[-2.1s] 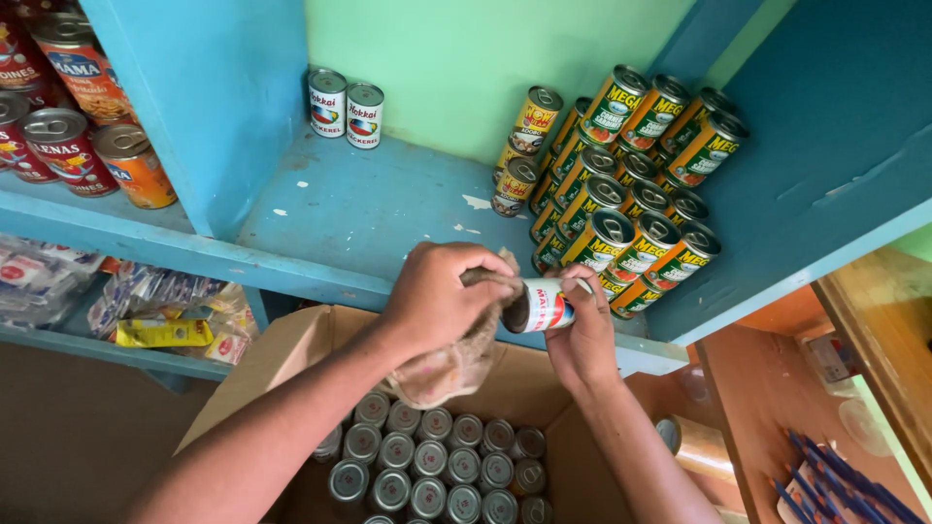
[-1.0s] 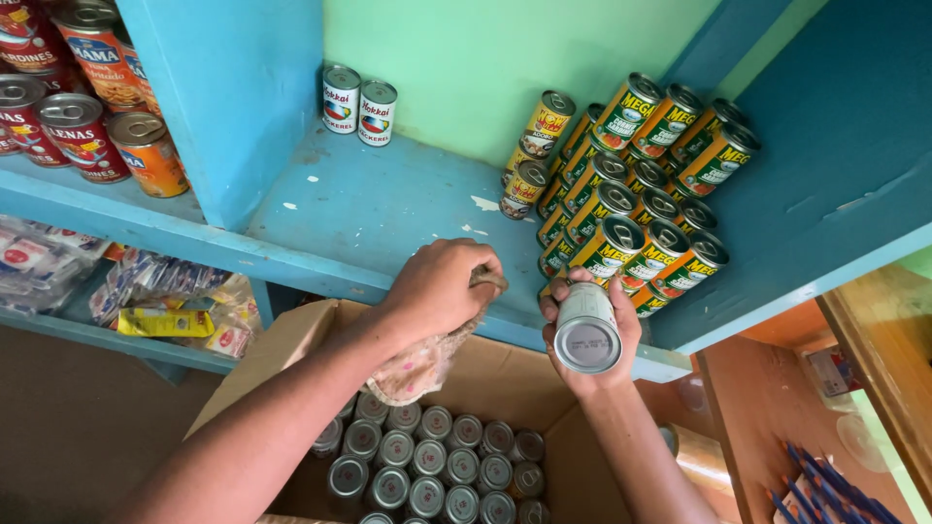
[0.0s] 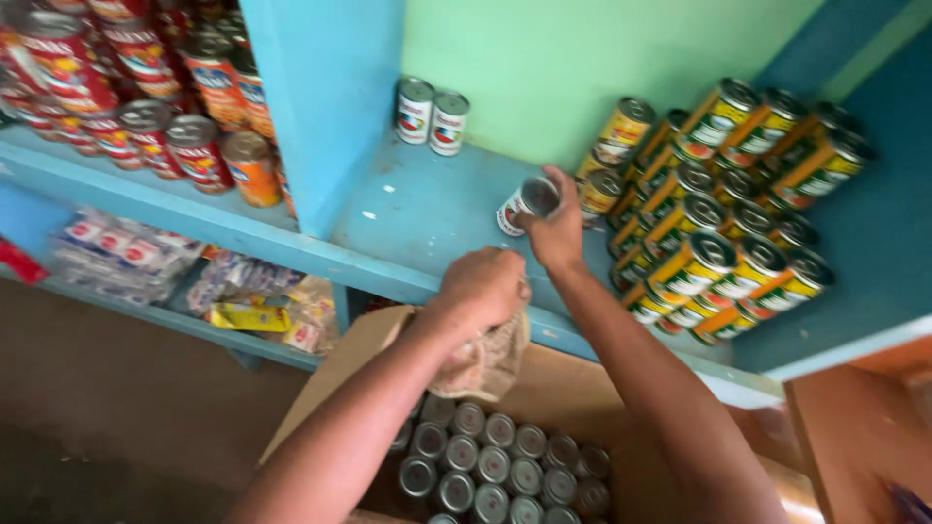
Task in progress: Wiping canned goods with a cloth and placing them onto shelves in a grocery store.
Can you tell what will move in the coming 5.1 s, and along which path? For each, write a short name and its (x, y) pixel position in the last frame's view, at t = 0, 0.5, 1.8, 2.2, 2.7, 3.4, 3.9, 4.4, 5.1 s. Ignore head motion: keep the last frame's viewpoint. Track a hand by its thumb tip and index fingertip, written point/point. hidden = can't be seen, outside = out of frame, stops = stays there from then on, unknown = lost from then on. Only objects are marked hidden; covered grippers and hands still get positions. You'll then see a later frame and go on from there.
beige cloth: (485, 358) (486, 359) (489, 361) (485, 355) (491, 344) (490, 345) (511, 278) (516, 347) (511, 352)
white Hokkai mackerel can: (527, 207) (486, 143) (479, 138) (489, 144) stops
white Hokkai mackerel can: (418, 477) (418, 477) (418, 477) (418, 477) (418, 477) (437, 479) (627, 317) (614, 308) (616, 362)
left hand: (520, 290)/(511, 291) (512, 294)/(510, 289) (523, 289)/(514, 290) (531, 307)/(512, 292) (528, 305)/(522, 291) (531, 288)/(538, 284) (546, 214)/(534, 165) (650, 365)/(660, 368) (657, 345)/(670, 354)
right hand: (516, 220)/(549, 166) (478, 158)/(507, 112) (477, 174)/(501, 142) (504, 151)/(522, 128) (445, 433)/(449, 431) (464, 488)/(429, 459) (679, 309)/(628, 257) (651, 303)/(595, 286) (634, 318)/(604, 318)

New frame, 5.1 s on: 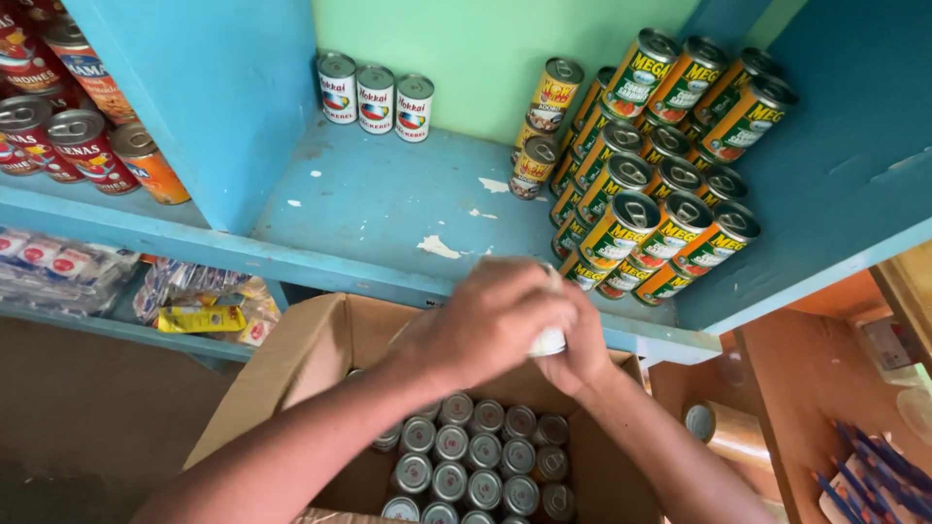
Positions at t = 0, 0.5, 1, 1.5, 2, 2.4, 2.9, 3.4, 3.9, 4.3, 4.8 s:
beige cloth: (419, 332) (422, 341) (413, 346) (389, 349) (451, 381) (399, 343) (414, 357) (436, 350) (439, 375) (439, 378) (442, 369)
white Hokkai mackerel can: (549, 327) (534, 300) (533, 302) (526, 338) (527, 334) (551, 320) (522, 304) (540, 307) (543, 302) (569, 296) (553, 288)
left hand: (564, 308)/(577, 316) (572, 349)/(565, 350) (571, 339)/(579, 350) (527, 299)/(541, 307) (526, 289)/(533, 287) (570, 341)/(570, 354) (563, 373)/(564, 377) (482, 244)/(487, 234) (510, 267)/(509, 257) (528, 315)/(528, 307) (511, 262)/(515, 257)
right hand: (562, 282)/(534, 286) (538, 284)/(505, 270) (535, 289)/(497, 280) (543, 292)/(509, 303) (554, 287)/(514, 295) (543, 295)/(505, 301) (537, 287)/(519, 318) (574, 270)/(519, 254) (568, 310)/(553, 267) (595, 314)/(577, 259) (567, 307)/(571, 235)

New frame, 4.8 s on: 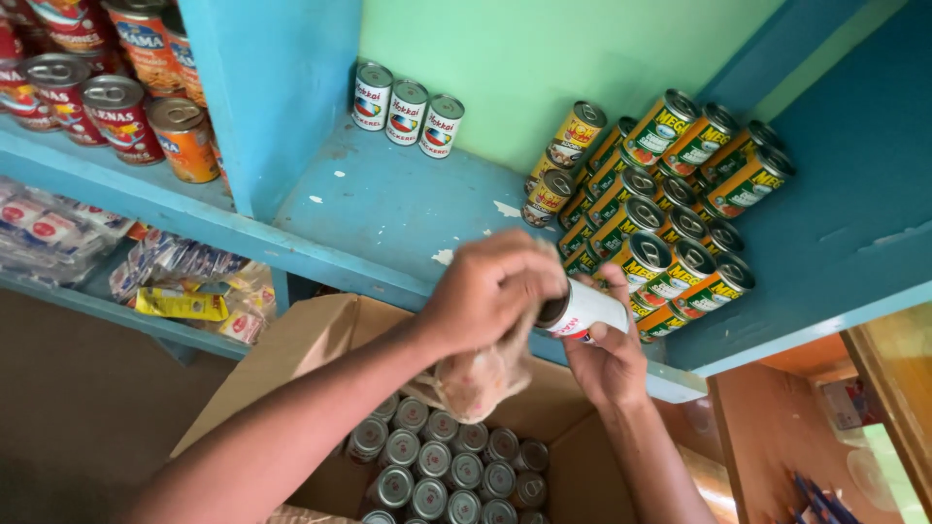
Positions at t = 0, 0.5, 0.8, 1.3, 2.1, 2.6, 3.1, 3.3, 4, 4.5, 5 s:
beige cloth: (484, 371) (471, 348) (419, 326) (451, 376) (429, 303) (436, 307) (435, 302) (436, 303) (434, 303) (431, 304) (428, 297)
white Hokkai mackerel can: (585, 311) (561, 323) (569, 327) (552, 332) (482, 190) (482, 150) stops
left hand: (563, 280)/(567, 276) (542, 254)/(543, 245) (573, 318)/(579, 317) (557, 306)/(570, 309) (417, 228)/(416, 231) (420, 236)/(421, 231) (431, 230)/(426, 227) (431, 231)/(429, 229) (432, 234)/(430, 231) (433, 233)/(429, 227) (429, 223)/(427, 225)
right hand: (596, 331)/(606, 266) (531, 359)/(564, 295) (531, 346)/(561, 294) (530, 347)/(548, 301) (467, 203)/(498, 156) (463, 153)/(505, 123) (470, 171)/(489, 148) (471, 171)/(490, 152) (471, 169)/(497, 149) (471, 176)/(494, 150) (473, 179)/(498, 144)

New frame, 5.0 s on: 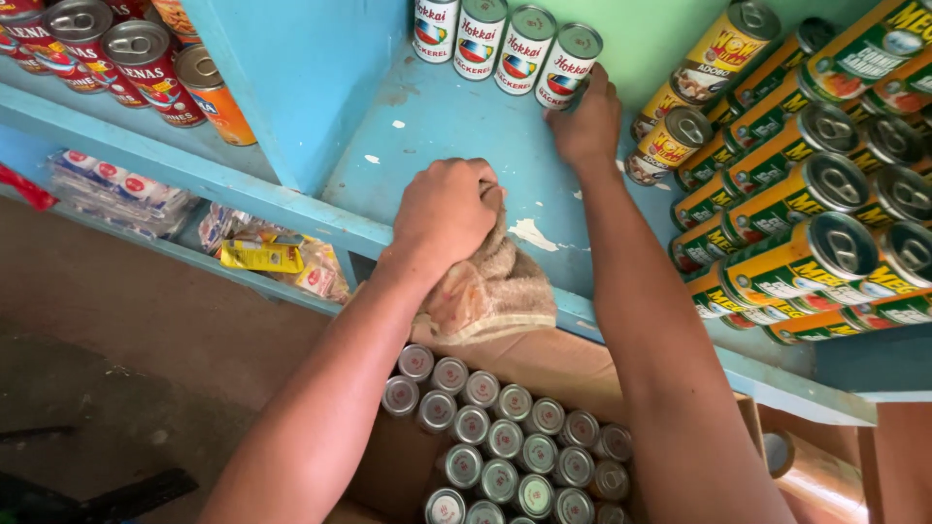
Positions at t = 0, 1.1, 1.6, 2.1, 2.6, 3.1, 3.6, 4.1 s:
beige cloth: (491, 291) (488, 275) (482, 277) (479, 275) (681, 456) (828, 394) (724, 367) (690, 347)
white Hokkai mackerel can: (399, 396) (399, 396) (395, 401) (492, 448) (662, 335) (711, 368) (657, 351) (646, 356)
left hand: (492, 195)/(490, 195) (479, 183)/(488, 192) (486, 189)/(490, 189) (500, 177)/(512, 172) (790, 342)/(815, 314) (858, 505)/outside (734, 360)/(813, 298) (709, 392)/(771, 329)
right hand: (551, 117)/(589, 63) (406, 401)/(396, 370) (401, 400)/(395, 388) (507, 485)/(496, 389) (717, 292)/(652, 279) (732, 309)/(712, 276) (690, 295)/(644, 291) (686, 306)/(640, 301)

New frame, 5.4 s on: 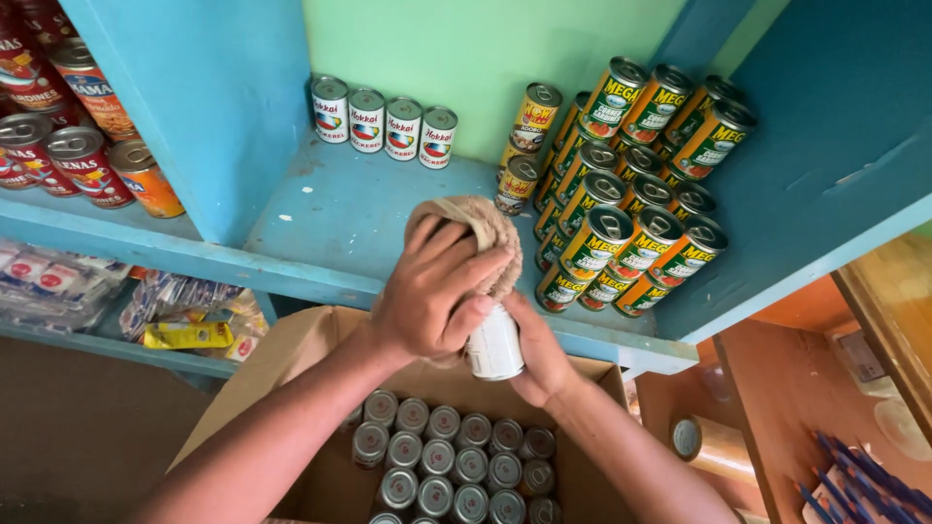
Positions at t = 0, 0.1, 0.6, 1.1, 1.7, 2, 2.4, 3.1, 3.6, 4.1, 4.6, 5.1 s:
beige cloth: (478, 245) (490, 252) (467, 251) (437, 308) (436, 352) (403, 328) (401, 324) (368, 293) (366, 294) (369, 298) stops
white Hokkai mackerel can: (494, 341) (501, 336) (489, 329) (498, 292) (514, 283) (528, 284) (511, 289) (442, 201) (440, 169) (441, 174) (443, 172) (454, 166)
left hand: (485, 305)/(525, 250) (497, 325)/(553, 273) (476, 278)/(508, 230) (415, 210)/(438, 192) (486, 246)/(495, 244) (508, 283)/(516, 285) (500, 279)/(508, 277) (370, 194)/(368, 191) (378, 197)/(372, 190) (384, 203)/(382, 199) (388, 206)/(387, 202) (392, 206)/(389, 201)
right hand: (509, 282)/(477, 302) (505, 286)/(473, 288) (523, 261)/(478, 287) (549, 248)/(505, 255) (549, 278)/(542, 252) (562, 276)/(554, 250) (543, 282)/(533, 252) (447, 214)/(477, 161) (432, 191)/(479, 156) (437, 185)/(477, 144) (435, 186)/(479, 155) (457, 193)/(479, 171)

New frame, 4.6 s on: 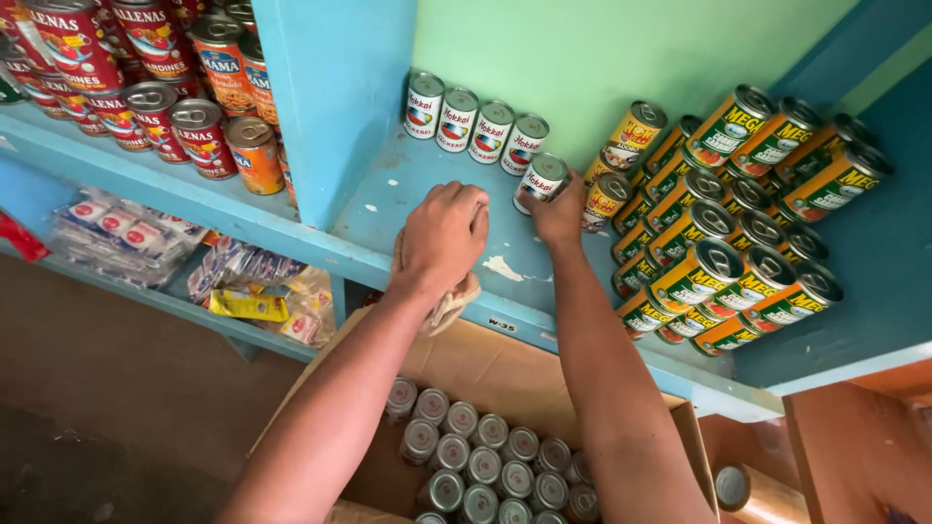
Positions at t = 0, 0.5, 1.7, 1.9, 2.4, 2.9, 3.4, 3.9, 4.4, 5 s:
beige cloth: (450, 301) (451, 303) (451, 303) (452, 303) (452, 303) (452, 301) (451, 305) (450, 303) (451, 301) (603, 373)
white Hokkai mackerel can: (539, 183) (545, 178) (557, 163) stops
white Hokkai mackerel can: (418, 441) (418, 441) (418, 441) (418, 441) (418, 441) (418, 441) (418, 441) (413, 441) (422, 463) (634, 345)
left hand: (481, 211)/(481, 207) (484, 211)/(483, 206) (488, 214)/(485, 210) (487, 214)/(485, 211) (486, 215)/(485, 214) (487, 216)/(483, 211) (480, 223)/(473, 216) (476, 220)/(470, 215) (475, 217)/(475, 216) (698, 323)/(705, 319)
right hand: (515, 194)/(563, 167) (533, 202)/(558, 183) (506, 202)/(534, 181) (506, 199)/(534, 180) (506, 197)/(533, 177) (512, 205)/(540, 187) (520, 358)/(513, 366) (417, 453)/(404, 417) (444, 469)/(425, 434) (676, 276)/(629, 295)

